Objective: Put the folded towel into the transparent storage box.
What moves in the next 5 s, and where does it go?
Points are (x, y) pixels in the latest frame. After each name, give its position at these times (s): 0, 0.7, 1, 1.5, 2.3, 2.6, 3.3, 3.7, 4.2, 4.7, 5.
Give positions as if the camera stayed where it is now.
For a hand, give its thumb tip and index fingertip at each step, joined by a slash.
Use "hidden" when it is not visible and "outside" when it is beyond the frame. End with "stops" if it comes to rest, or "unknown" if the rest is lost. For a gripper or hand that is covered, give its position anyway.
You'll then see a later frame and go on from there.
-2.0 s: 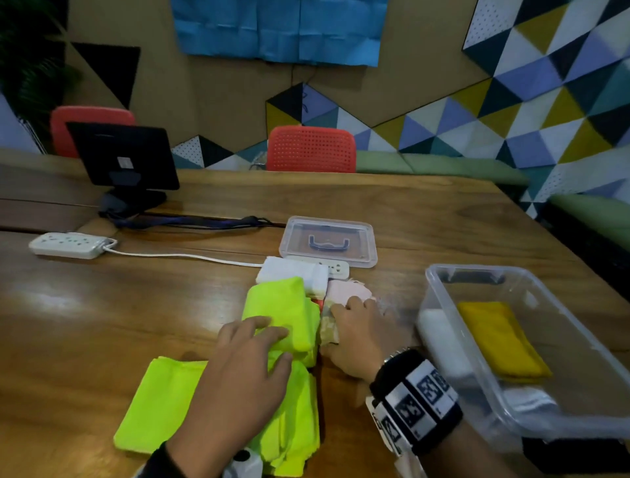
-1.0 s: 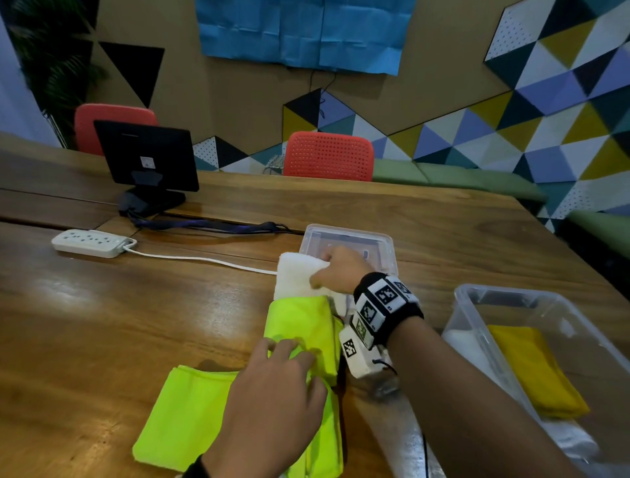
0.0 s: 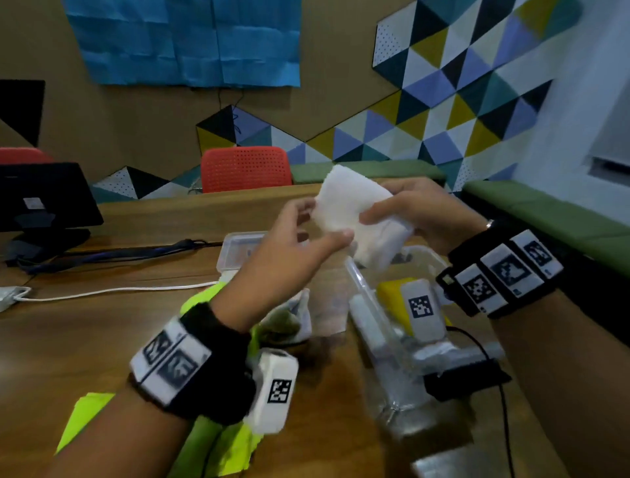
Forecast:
folded white towel: (360, 215) (422, 268) (415, 285) (413, 296) (415, 302) (418, 318) (414, 324) (413, 308) (411, 300) (409, 293) (409, 293)
folded coral pink towel: (245, 293) (245, 293) (245, 293) (245, 293) (245, 293) (245, 293) (245, 293) (245, 293) (245, 293) (245, 293) (220, 293)
left hand: (353, 230)/(318, 195) (408, 248)/(385, 222) (401, 255)/(386, 233) (396, 255)/(385, 232) (378, 266)/(385, 245) (378, 271)/(385, 244) (369, 266)/(381, 248) (368, 258)/(382, 241) (201, 249)/(215, 245) (221, 324)/(211, 301) (223, 327)/(216, 306)
right hand: (363, 220)/(358, 206) (419, 261)/(413, 249) (421, 280)/(422, 275) (406, 267)/(410, 260) (403, 281)/(390, 275) (414, 324)/(394, 297) (404, 330)/(390, 298) (410, 301)/(381, 271) (267, 237)/(255, 245) (257, 293)/(256, 286) (231, 286)/(240, 283)

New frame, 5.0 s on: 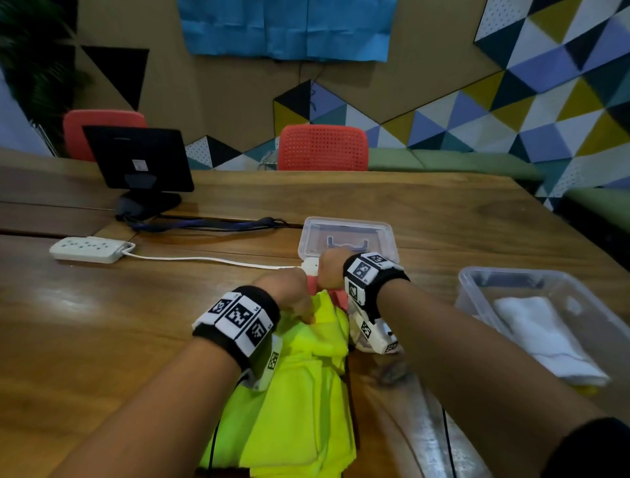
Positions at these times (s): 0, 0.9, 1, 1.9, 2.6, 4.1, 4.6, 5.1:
folded coral pink towel: (315, 287) (306, 275) (309, 267) (340, 201) (547, 221) (586, 346) (558, 344) (555, 351)
left hand: (312, 322)/(302, 297) (313, 322)/(304, 293) (313, 324)/(302, 295) (339, 225)/(330, 197) (525, 220)/(505, 205) (535, 295)/(537, 291) (503, 290)/(502, 285) (515, 290)/(504, 286)
right hand: (315, 276)/(327, 276) (314, 278)/(320, 278) (313, 272)/(316, 267) (323, 211)/(327, 186) (554, 207)/(555, 184) (544, 330)/(539, 316) (543, 338)/(526, 312) (526, 360)/(517, 321)

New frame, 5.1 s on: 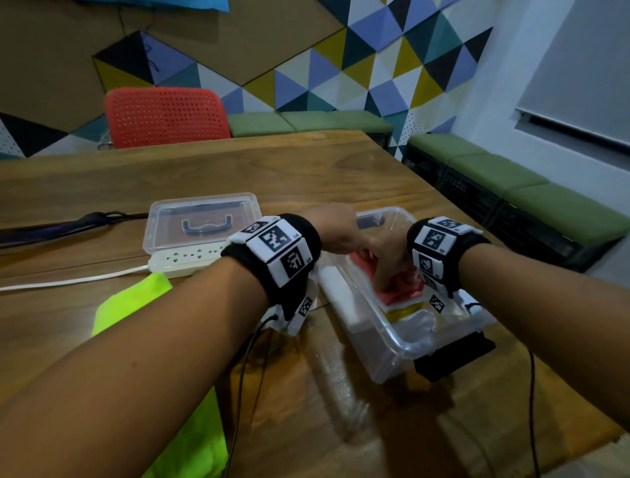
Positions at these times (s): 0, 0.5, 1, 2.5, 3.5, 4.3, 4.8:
folded coral pink towel: (392, 280) (389, 279) (413, 271) stops
pale patterned folded towel: (225, 321) (225, 321) (225, 321) (253, 317) (359, 191) (400, 270) (386, 279)
transparent storage box: (402, 301) (402, 301) (402, 301) (402, 301) (402, 301) (413, 312) (410, 314)
left hand: (354, 236)/(346, 234) (333, 222)/(331, 200) (218, 242)/(226, 237) (262, 302)/(245, 274) (335, 209)/(334, 167) (334, 240)/(344, 231) (338, 238)/(344, 230)
right hand: (376, 294)/(368, 261) (373, 290)/(360, 257) (360, 237)/(351, 230) (251, 288)/(256, 284) (347, 200)/(332, 168) (392, 277)/(349, 239) (383, 271)/(339, 254)

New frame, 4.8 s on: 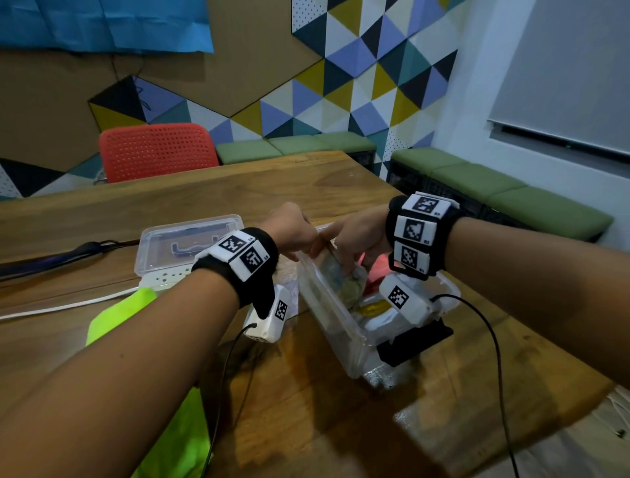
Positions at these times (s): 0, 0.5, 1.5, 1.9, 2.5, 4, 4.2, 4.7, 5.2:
pale patterned folded towel: (344, 276) (346, 285) (345, 280) (339, 284) (330, 281) (336, 275) (345, 280) stops
folded neon yellow towel: (120, 312) (120, 312) (120, 312) (120, 312) (120, 312) (120, 312) (120, 312) (120, 312) (130, 343)
transparent storage box: (372, 307) (371, 305) (370, 301) (369, 294) (362, 287) (361, 286) (367, 287) stops
left hand: (309, 247)/(315, 239) (315, 248)/(317, 247) (313, 248)/(317, 244) (312, 248)/(309, 239) (311, 245)/(305, 238) (313, 241)/(302, 232) (272, 220)/(270, 217) (95, 295)/(91, 306) (132, 357)/(122, 343)
right hand: (349, 272)/(310, 261) (338, 281)/(323, 267) (342, 270)/(315, 252) (328, 288)/(312, 256) (339, 300)/(321, 265) (346, 298)/(313, 256) (333, 258)/(314, 242) (135, 287)/(177, 289) (130, 371)/(181, 308)

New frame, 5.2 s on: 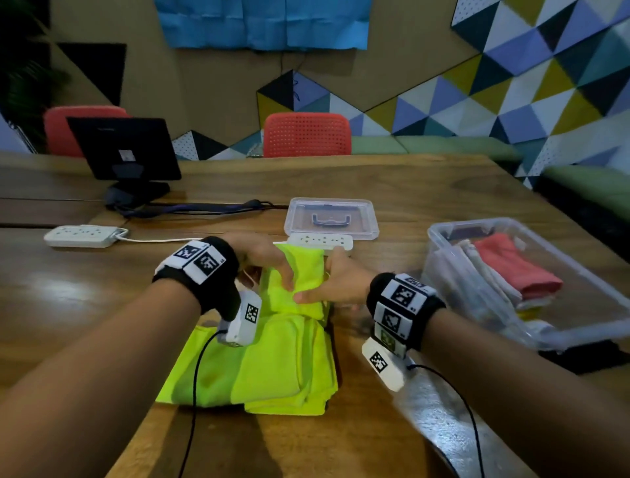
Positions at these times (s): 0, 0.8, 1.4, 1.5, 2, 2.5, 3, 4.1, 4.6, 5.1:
folded neon yellow towel: (295, 278) (539, 221) (547, 282) (555, 288) (537, 302) (531, 302) (501, 250) (464, 246) (454, 258) (454, 264)
transparent storage box: (522, 286) (522, 286) (527, 305) (526, 304) (527, 303) (531, 300) (516, 283) stops
left hand: (292, 290)/(284, 278) (526, 232)/(511, 196) (470, 257)/(463, 230) (465, 259)/(460, 234) (477, 263)/(474, 265) (480, 259)/(480, 264) (469, 205)/(480, 203) (464, 249)/(454, 221) (469, 257)/(442, 244) (454, 252)/(430, 223)
right hand: (293, 299)/(325, 266) (545, 211)/(529, 200) (548, 277)/(521, 263) (555, 278)/(526, 269) (518, 286)/(507, 284) (503, 279)/(493, 272) (486, 230)/(478, 232) (460, 265)/(457, 233) unknown

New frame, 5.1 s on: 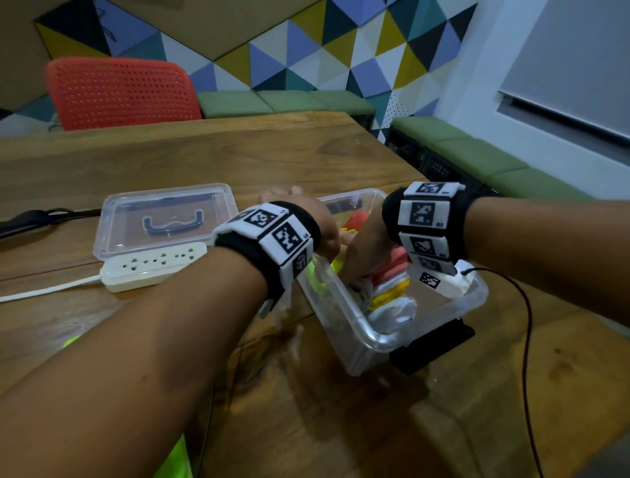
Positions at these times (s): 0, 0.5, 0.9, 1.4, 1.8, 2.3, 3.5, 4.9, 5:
folded neon yellow towel: (330, 261) (373, 263) (383, 269) (373, 269) (374, 267) (364, 281) stops
folded neon yellow towel: hidden hidden hidden hidden hidden hidden (102, 324) (403, 273) (401, 271)
left hand: (327, 247)/(297, 211) (337, 262)/(323, 228) (342, 278)/(323, 241) (334, 278)/(316, 240) (346, 279)/(312, 239) (340, 229)/(316, 218) (116, 320)/(117, 294) (393, 252)/(365, 248) (387, 249)/(361, 237)
right hand: (337, 275)/(345, 253) (354, 256)/(335, 228) (371, 264)/(332, 227) (363, 273)/(328, 234) (366, 259)/(326, 220) (372, 243)/(335, 211) (125, 351)/(164, 272) (401, 246)/(374, 249) (400, 247)/(371, 247)

